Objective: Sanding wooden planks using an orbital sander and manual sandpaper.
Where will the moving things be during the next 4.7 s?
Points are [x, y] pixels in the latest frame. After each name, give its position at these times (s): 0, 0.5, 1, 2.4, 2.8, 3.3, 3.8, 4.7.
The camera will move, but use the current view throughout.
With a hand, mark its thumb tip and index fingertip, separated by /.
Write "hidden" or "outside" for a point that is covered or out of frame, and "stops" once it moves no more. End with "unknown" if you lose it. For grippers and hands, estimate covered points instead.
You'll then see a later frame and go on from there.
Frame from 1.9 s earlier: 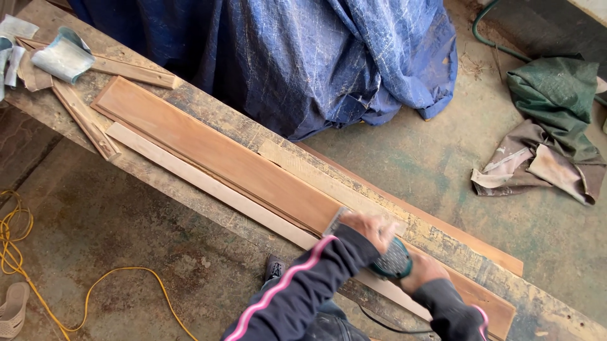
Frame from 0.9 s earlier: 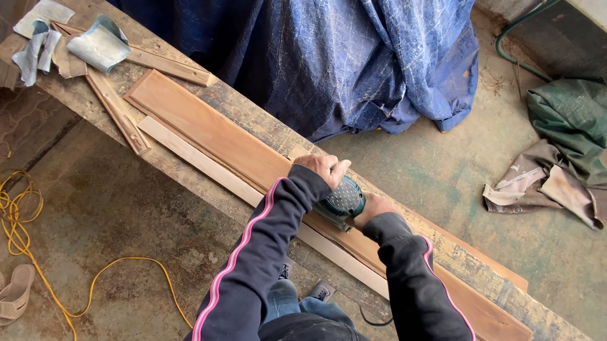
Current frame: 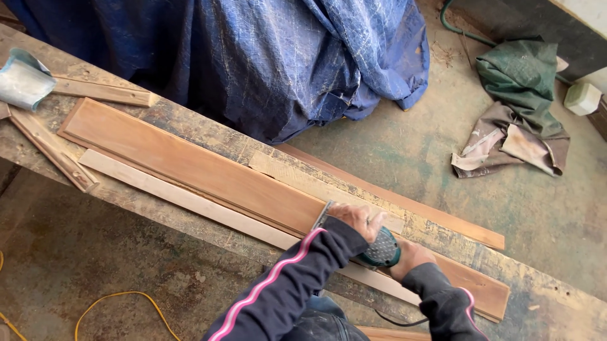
teal electric orbital sander: [377, 247] [377, 248] [436, 273] [393, 233] [428, 244] [459, 263] [391, 241] [397, 242]
left hand: [384, 216]/[368, 219] [385, 215]/[369, 219] [447, 246]/[428, 246] [400, 202]/[383, 211] [439, 213]/[420, 219] [473, 236]/[452, 237] [396, 210]/[381, 218] [407, 209]/[389, 214]
right hand: [382, 263]/[391, 253] [378, 267]/[388, 252] [435, 292]/[444, 279] [408, 256]/[410, 239] [433, 266]/[438, 248] [458, 283]/[466, 271] [401, 266]/[406, 248] [403, 265]/[407, 248]

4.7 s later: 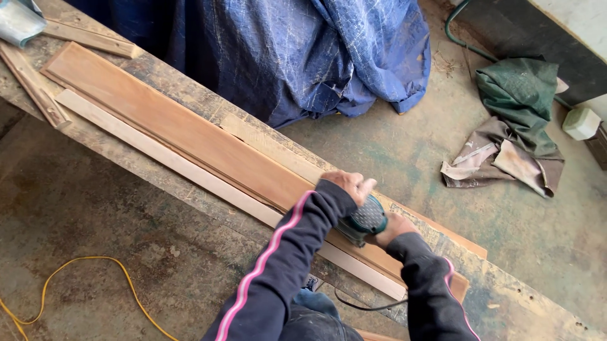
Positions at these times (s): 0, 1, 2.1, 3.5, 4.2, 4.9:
teal electric orbital sander: [363, 215] [354, 232] [352, 227] [387, 241] [383, 241] [376, 231]
left hand: [373, 181]/[358, 187] [360, 202]/[346, 206] [360, 195]/[352, 196] [393, 209]/[379, 214] [387, 210]/[372, 211] [380, 199]/[366, 200]
right hand: [366, 239]/[374, 225] [358, 251]/[369, 241] [353, 246]/[368, 235] [393, 257]/[398, 242] [386, 257]/[395, 246] [378, 248]/[387, 237]

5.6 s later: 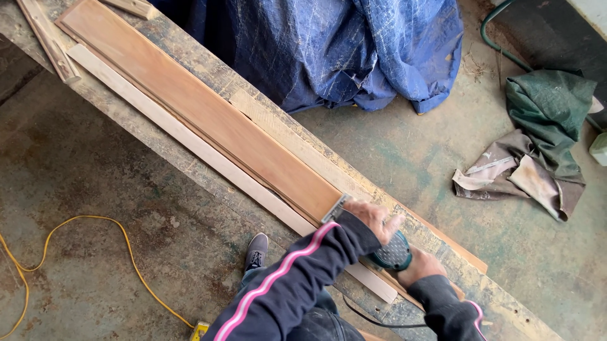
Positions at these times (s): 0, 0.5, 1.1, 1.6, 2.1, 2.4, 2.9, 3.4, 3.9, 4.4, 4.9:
teal electric orbital sander: [389, 249] [355, 221] [394, 253] [449, 283] [384, 227] [326, 186] [278, 167] [364, 213] [483, 298] [469, 301] [396, 248]
left hand: [402, 218]/[384, 218] [368, 190]/[355, 192] [406, 221]/[388, 224] [464, 259]/[447, 256] [395, 194]/[378, 198] [333, 151]/[323, 158] [283, 134]/[279, 141] [376, 183]/[360, 189] [509, 273]/[485, 270] [485, 277]/[473, 270] [412, 219]/[393, 224]
right hand: [392, 266]/[399, 254] [358, 240]/[371, 230] [403, 270]/[407, 254] [453, 300]/[462, 287] [382, 246]/[399, 236] [335, 211]/[343, 198] [298, 196]/[302, 188] [379, 241]/[379, 229] [470, 313]/[480, 305] [464, 316]/[468, 300] [402, 268]/[405, 250]

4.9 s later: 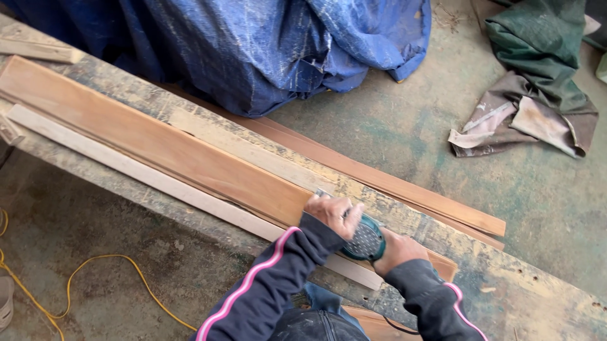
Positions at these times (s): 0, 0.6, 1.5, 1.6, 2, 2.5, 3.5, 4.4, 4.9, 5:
teal electric orbital sander: [360, 238] [295, 218] [460, 276] [478, 283] [463, 282] [404, 253] [414, 278] [480, 313] [411, 277] [393, 269]
left hand: [362, 207]/[346, 216] [290, 185]/[284, 191] [470, 248]/[448, 251] [489, 257]/[468, 258] [473, 253]/[451, 259] [410, 224]/[394, 234] [417, 254]/[399, 263] [488, 295]/[466, 298] [413, 253]/[396, 248] [394, 243]/[377, 246]
right hand: [375, 256]/[377, 237] [317, 237]/[320, 220] [460, 291]/[469, 275] [476, 299]/[485, 283] [469, 298]/[471, 279] [416, 271]/[415, 250] [429, 293]/[424, 272] [489, 329]/[485, 306] [422, 292]/[421, 269] [407, 285]/[407, 264]

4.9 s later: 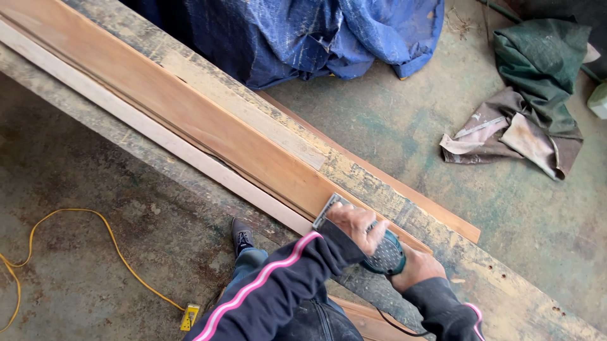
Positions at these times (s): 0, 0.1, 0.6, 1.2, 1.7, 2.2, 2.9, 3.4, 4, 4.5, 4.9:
teal electric orbital sander: [381, 252] [365, 242] [290, 196] [307, 205] [406, 254] [462, 273] [359, 208] [286, 180] [412, 254] [421, 264] [359, 221]
left hand: [386, 224]/[371, 219] [370, 213]/[353, 215] [290, 164]/[280, 170] [304, 172]/[297, 179] [409, 227]/[395, 230] [471, 248]/[453, 248] [359, 176]/[346, 184] [290, 149]/[285, 155] [428, 224]/[409, 228] [431, 238]/[411, 243] [363, 191]/[348, 200]
right hand: [390, 270]/[393, 249] [377, 261]/[380, 242] [305, 219]/[312, 200] [314, 227]/[326, 209] [411, 274]/[417, 256] [457, 292]/[471, 280] [370, 227]/[374, 213] [308, 204]/[314, 192] [421, 277]/[422, 259] [424, 284]/[428, 269] [375, 241]/[374, 225]

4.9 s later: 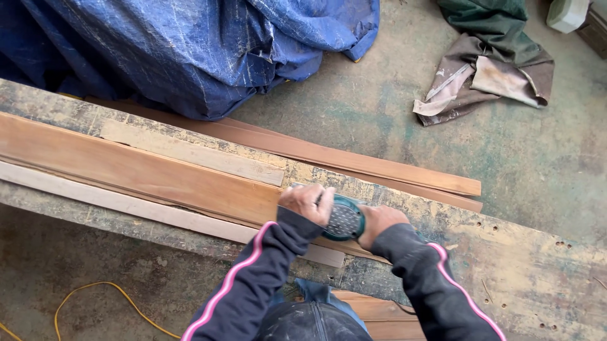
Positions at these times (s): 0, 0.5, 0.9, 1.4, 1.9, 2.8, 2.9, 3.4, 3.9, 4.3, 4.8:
teal electric orbital sander: [340, 218] [323, 211] [393, 230] [427, 265] [358, 249] [249, 208] [268, 213] [325, 235] [226, 193] [211, 185] [310, 209]
left hand: [332, 189]/[321, 202] [316, 181]/[308, 191] [391, 200]/[378, 211] [424, 238]/[409, 236] [351, 223]/[339, 223] [234, 178]/[231, 185] [251, 182]/[248, 189] [306, 208]/[299, 213] [209, 161]/[207, 171] [190, 154]/[193, 161] [295, 177]/[290, 182]
right hand: [361, 232]/[358, 217] [347, 229]/[344, 211] [402, 249]/[408, 235] [433, 280]/[434, 259] [374, 265]/[375, 243] [264, 229]/[272, 208] [285, 228]/[292, 213] [339, 253]/[352, 236] [238, 216]/[253, 199] [228, 210]/[239, 189] [320, 231]/[334, 215]

